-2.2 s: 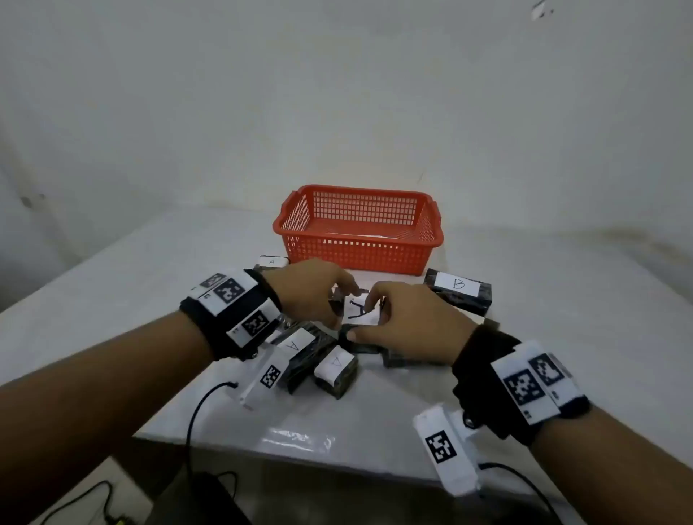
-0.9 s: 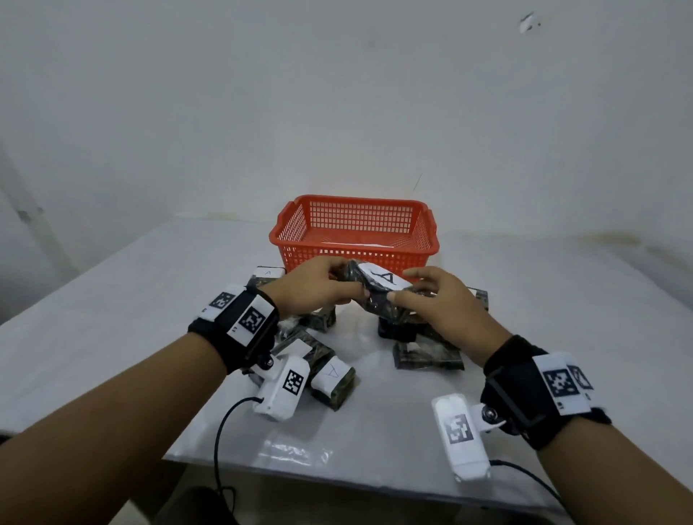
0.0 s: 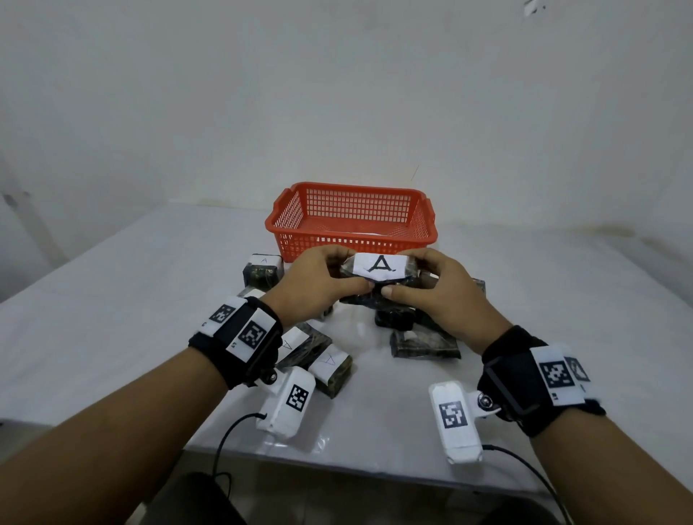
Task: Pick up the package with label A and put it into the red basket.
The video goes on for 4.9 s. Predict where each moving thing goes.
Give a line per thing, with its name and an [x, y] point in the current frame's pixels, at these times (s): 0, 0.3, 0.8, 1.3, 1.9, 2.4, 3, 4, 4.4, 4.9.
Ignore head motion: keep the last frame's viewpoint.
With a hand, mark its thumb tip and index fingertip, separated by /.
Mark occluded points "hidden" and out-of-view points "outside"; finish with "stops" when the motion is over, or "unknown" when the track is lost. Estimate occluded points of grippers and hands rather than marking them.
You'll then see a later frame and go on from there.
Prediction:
dark wrapped package with bold A label: [380, 277] [385, 275] [387, 274] [391, 276] [391, 268] [387, 280] [389, 282] [388, 280] [391, 270] [393, 279]
left hand: [368, 286]/[367, 264] [375, 290]/[367, 258] [373, 289]/[368, 262] [380, 302]/[374, 264] [370, 297]/[367, 257] [371, 278]/[375, 263] [374, 275]/[375, 255] [372, 275]/[375, 258] [382, 289]/[373, 253] [374, 276]/[374, 268]
right hand: [385, 289]/[394, 258] [393, 287]/[399, 253] [386, 296]/[397, 257] [391, 295]/[401, 260] [389, 292]/[402, 246] [395, 270]/[398, 254] [390, 290]/[400, 257] [396, 275]/[398, 255] [401, 273]/[396, 263] [406, 264]/[401, 260]

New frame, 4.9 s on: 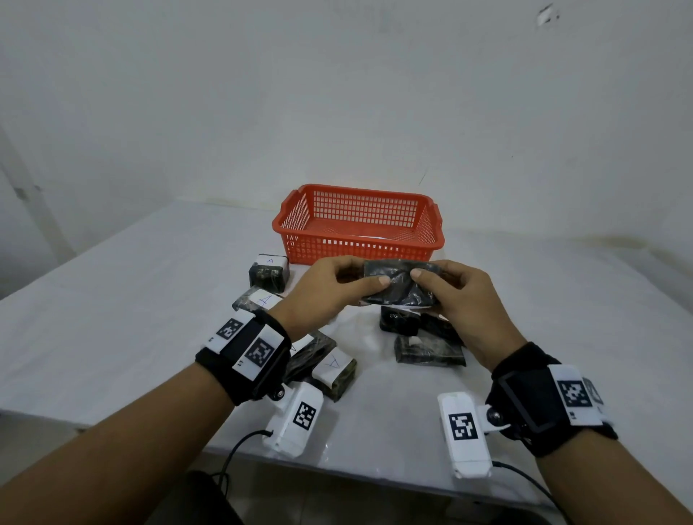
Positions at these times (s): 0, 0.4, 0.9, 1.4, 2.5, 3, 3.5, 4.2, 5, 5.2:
dark wrapped package with bold A label: [401, 284] [398, 287] [396, 290] [396, 286] [401, 284] [397, 282] [400, 275] [399, 287] [398, 290] [396, 297]
left hand: [381, 280]/[382, 271] [381, 286]/[382, 268] [384, 286]/[381, 271] [393, 305]/[382, 258] [384, 274]/[380, 267] [383, 280]/[380, 256] [376, 301]/[374, 271] [388, 285]/[382, 257] [392, 323]/[385, 255] [397, 281]/[388, 251]
right hand: [414, 269]/[409, 264] [401, 290]/[408, 267] [406, 294]/[411, 269] [411, 280]/[411, 271] [409, 272]/[410, 269] [408, 283]/[414, 262] [414, 270]/[398, 268] [412, 285]/[405, 263] [414, 270]/[402, 263] [408, 286]/[405, 265]

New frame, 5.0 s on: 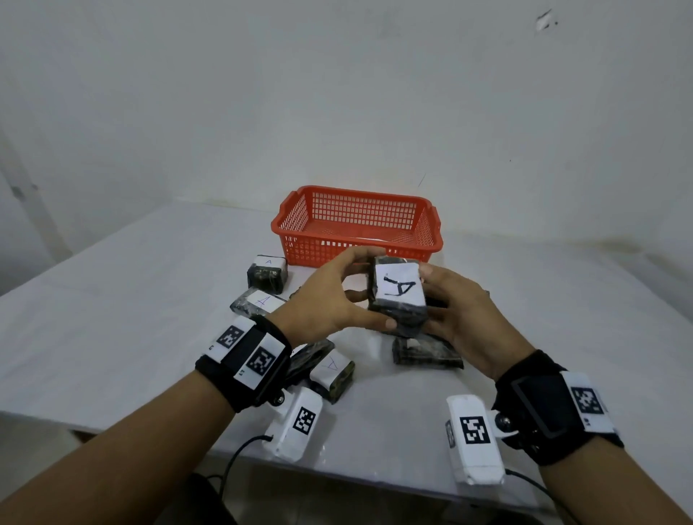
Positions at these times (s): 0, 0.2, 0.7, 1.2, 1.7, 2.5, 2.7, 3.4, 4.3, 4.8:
dark wrapped package with bold A label: [397, 292] [395, 299] [400, 293] [398, 285] [391, 279] [387, 246] [373, 206] [341, 190] [336, 224] [336, 223]
left hand: [390, 325]/[384, 257] [396, 283]/[387, 253] [396, 305]/[393, 262] [388, 268]/[390, 272] [386, 272]/[387, 265] [366, 223]/[363, 227] [359, 202]/[354, 199] [333, 184]/[329, 189] [321, 212]/[315, 217] [326, 209]/[320, 210]
right hand: [413, 272]/[401, 265] [407, 288]/[404, 267] [415, 267]/[394, 277] [414, 262]/[396, 268] [395, 272]/[391, 262] [399, 242]/[401, 233] [384, 198]/[404, 198] [350, 177]/[357, 185] [339, 212]/[346, 217] [336, 214]/[343, 218]

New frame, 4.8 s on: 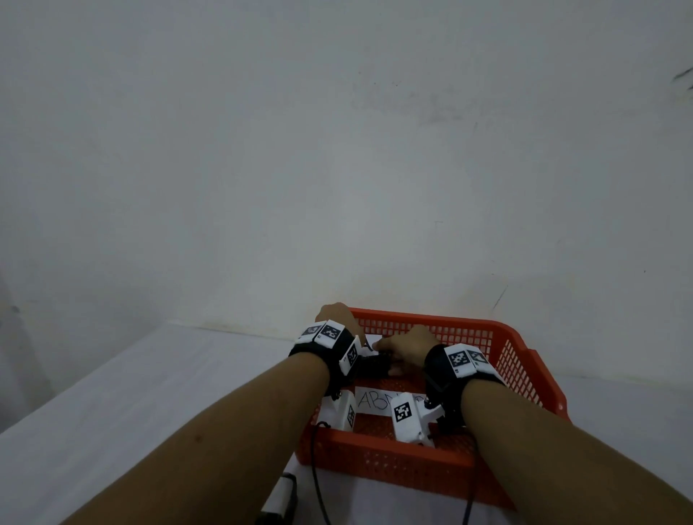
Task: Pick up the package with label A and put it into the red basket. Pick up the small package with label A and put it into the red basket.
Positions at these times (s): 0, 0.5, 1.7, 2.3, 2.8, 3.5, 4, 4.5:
dark wrapped package with bold A label: [372, 356] [373, 357] [358, 378] stops
left hand: [357, 340]/[349, 343] [350, 333]/[346, 331] [336, 513]/[347, 462] outside/[316, 523] outside outside outside outside
right hand: [372, 350]/[382, 353] [378, 344]/[390, 352] outside/[346, 457] outside outside outside outside outside

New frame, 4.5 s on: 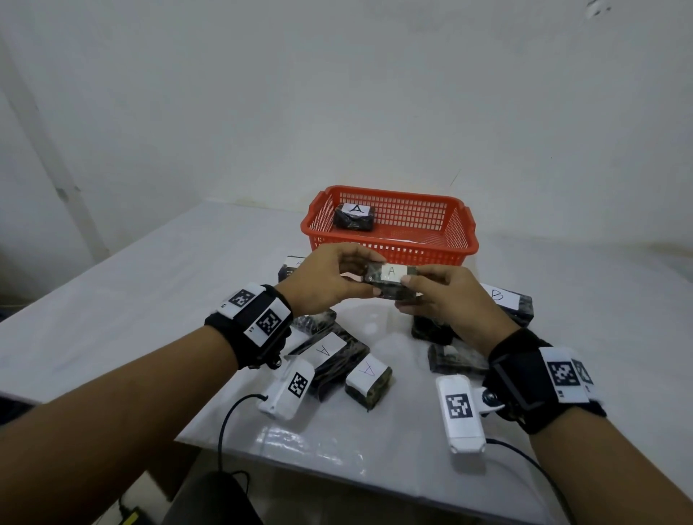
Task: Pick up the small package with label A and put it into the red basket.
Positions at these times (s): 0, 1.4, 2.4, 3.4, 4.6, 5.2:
left hand: [375, 295]/[380, 264] [377, 284]/[382, 268] [374, 279]/[376, 276] [369, 276]/[378, 269] [378, 291]/[382, 276] [375, 296]/[381, 269]

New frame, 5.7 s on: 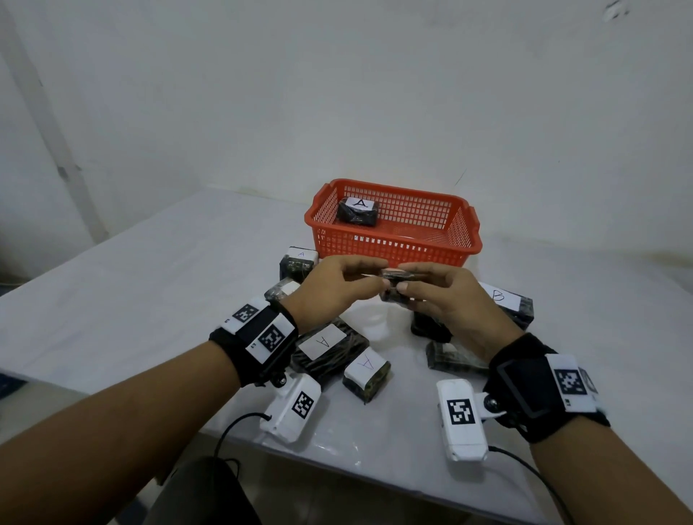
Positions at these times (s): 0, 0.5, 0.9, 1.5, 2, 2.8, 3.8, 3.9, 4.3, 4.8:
small dark package with thin A label: [395, 286] [393, 289] [399, 283] [398, 282] [405, 287] [405, 280] [397, 240] [400, 228] [412, 185] [402, 199]
left hand: [383, 279]/[388, 263] [388, 289]/[385, 263] [394, 310]/[391, 251] [397, 302]/[393, 261] [404, 298]/[389, 258] [393, 286]/[382, 253] [379, 234]/[381, 237] [384, 223]/[384, 226] [403, 171]/[395, 181] [391, 189]/[387, 196]
right hand: [401, 286]/[397, 272] [403, 287]/[400, 269] [405, 273]/[401, 267] [410, 274]/[398, 277] [413, 277]/[408, 266] [416, 291]/[405, 261] [410, 234]/[413, 238] [411, 220]/[410, 227] [423, 182]/[425, 185] [408, 196]/[414, 201]

